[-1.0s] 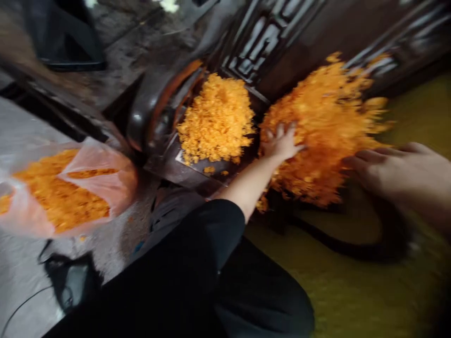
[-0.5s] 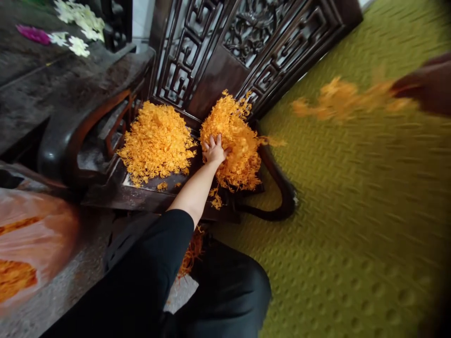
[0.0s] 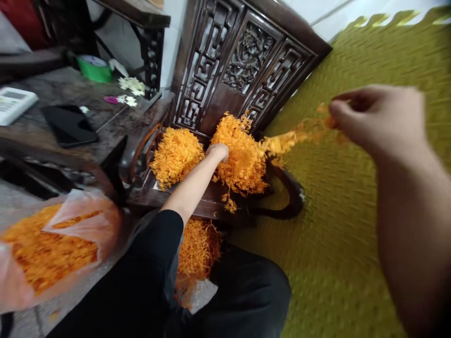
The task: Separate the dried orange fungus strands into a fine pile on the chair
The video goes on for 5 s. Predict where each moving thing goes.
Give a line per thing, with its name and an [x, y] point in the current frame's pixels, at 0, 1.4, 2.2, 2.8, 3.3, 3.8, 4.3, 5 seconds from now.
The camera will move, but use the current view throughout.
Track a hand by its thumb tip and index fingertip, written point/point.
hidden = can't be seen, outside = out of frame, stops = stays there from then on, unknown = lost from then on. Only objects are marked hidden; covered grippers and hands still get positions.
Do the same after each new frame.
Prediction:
branching orange fungus sprig: [303, 133] [245, 207] [252, 203] [255, 203] [264, 208] [260, 209] [253, 208] [241, 206]
right hand: [330, 107]/[333, 106] [252, 209]/[245, 198] [258, 198]/[248, 202] [262, 191]/[252, 198] [271, 198]/[257, 203] [255, 203]/[250, 219] [243, 209]/[236, 217] [248, 219]/[237, 191]

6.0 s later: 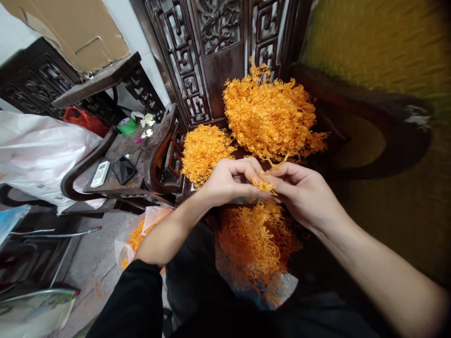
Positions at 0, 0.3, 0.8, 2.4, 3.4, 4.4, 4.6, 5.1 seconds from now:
branching orange fungus sprig: [264, 186] [260, 182] [262, 191] [282, 167] [273, 165] [262, 174] [261, 168] [260, 162]
left hand: [278, 200]/[256, 190] [247, 181]/[235, 174] [207, 157]/[209, 154] [262, 190]/[254, 193] [283, 183]/[280, 184] [257, 177]/[251, 175] [245, 163]/[238, 159] [266, 173]/[259, 170]
right hand: [260, 178]/[269, 180] [263, 157]/[276, 165] [257, 167]/[267, 171] unknown

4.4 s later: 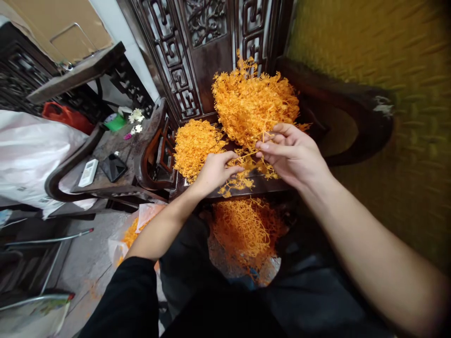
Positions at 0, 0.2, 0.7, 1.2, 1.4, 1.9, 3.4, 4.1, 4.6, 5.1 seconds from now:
branching orange fungus sprig: [250, 164] [250, 159] [247, 153] [255, 160] [255, 161] [247, 163] [261, 180] [254, 184] [251, 182] [257, 181]
left hand: [246, 168]/[241, 166] [235, 155]/[228, 152] [253, 162]/[248, 161] [251, 176]/[240, 161] [251, 178]/[243, 166] [230, 153]/[230, 151] [196, 135]/[199, 131] [244, 161]/[244, 154] [240, 157]/[236, 156] [239, 176]/[238, 159]
right hand: [260, 147]/[274, 130] [268, 142]/[285, 135] [245, 157]/[245, 148] [260, 143]/[271, 140] [259, 145]/[269, 141] [256, 160]/[261, 152] [249, 156]/[257, 153] [236, 162]/[237, 162] [239, 170]/[239, 176] [251, 163]/[252, 169]

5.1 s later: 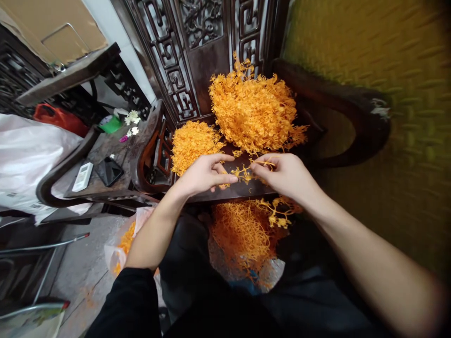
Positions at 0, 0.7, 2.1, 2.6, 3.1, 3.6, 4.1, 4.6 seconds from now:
branching orange fungus sprig: [256, 185] [268, 179] [255, 188] [264, 186] [271, 182] [261, 171] [256, 181] [259, 180]
left hand: [239, 180]/[237, 163] [240, 167]/[234, 168] [236, 156]/[238, 159] [190, 154]/[191, 150] [212, 149]/[213, 146] [241, 172]/[242, 171] [239, 163]/[233, 168] [239, 157]/[235, 156]
right hand: [251, 166]/[252, 173] [272, 137]/[285, 152] unknown

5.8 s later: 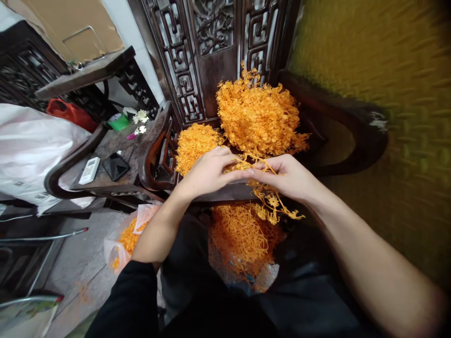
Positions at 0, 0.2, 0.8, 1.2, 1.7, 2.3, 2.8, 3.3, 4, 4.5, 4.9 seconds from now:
branching orange fungus sprig: [264, 186] [264, 188] [302, 185] [297, 186] [290, 183] [271, 177] [297, 173] [281, 172] [285, 172] [270, 180] [269, 179]
left hand: [251, 174]/[239, 169] [249, 170]/[232, 178] [208, 141]/[208, 148] [199, 150]/[200, 147] [210, 145]/[212, 144] [244, 142]/[235, 159] [216, 133]/[217, 146] [202, 138]/[205, 141] [233, 154]/[228, 157] [256, 170]/[249, 170] [240, 162]/[237, 165]
right hand: [246, 175]/[252, 182] [243, 175]/[253, 183] [276, 164]/[283, 170] [275, 170]/[284, 177] [273, 169]/[277, 177] [266, 162]/[269, 173] [295, 153]/[300, 157] [276, 156]/[284, 165] [279, 152]/[288, 159] [262, 166]/[278, 176] [261, 167]/[272, 174]

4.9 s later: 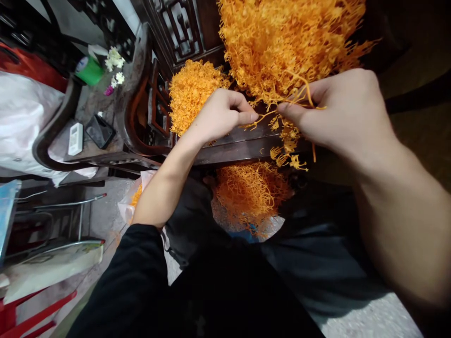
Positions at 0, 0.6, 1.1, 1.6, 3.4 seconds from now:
branching orange fungus sprig: [289, 127] [334, 104] [297, 118] [342, 101] hidden
left hand: [248, 107]/[244, 113] [212, 112]/[206, 116] [237, 80]/[240, 80] [227, 92]/[222, 93] [316, 152]/[299, 156]
right hand: [280, 109]/[294, 119] [330, 81]/[340, 84] [307, 63]/[312, 84] [363, 22]/[361, 47] unknown

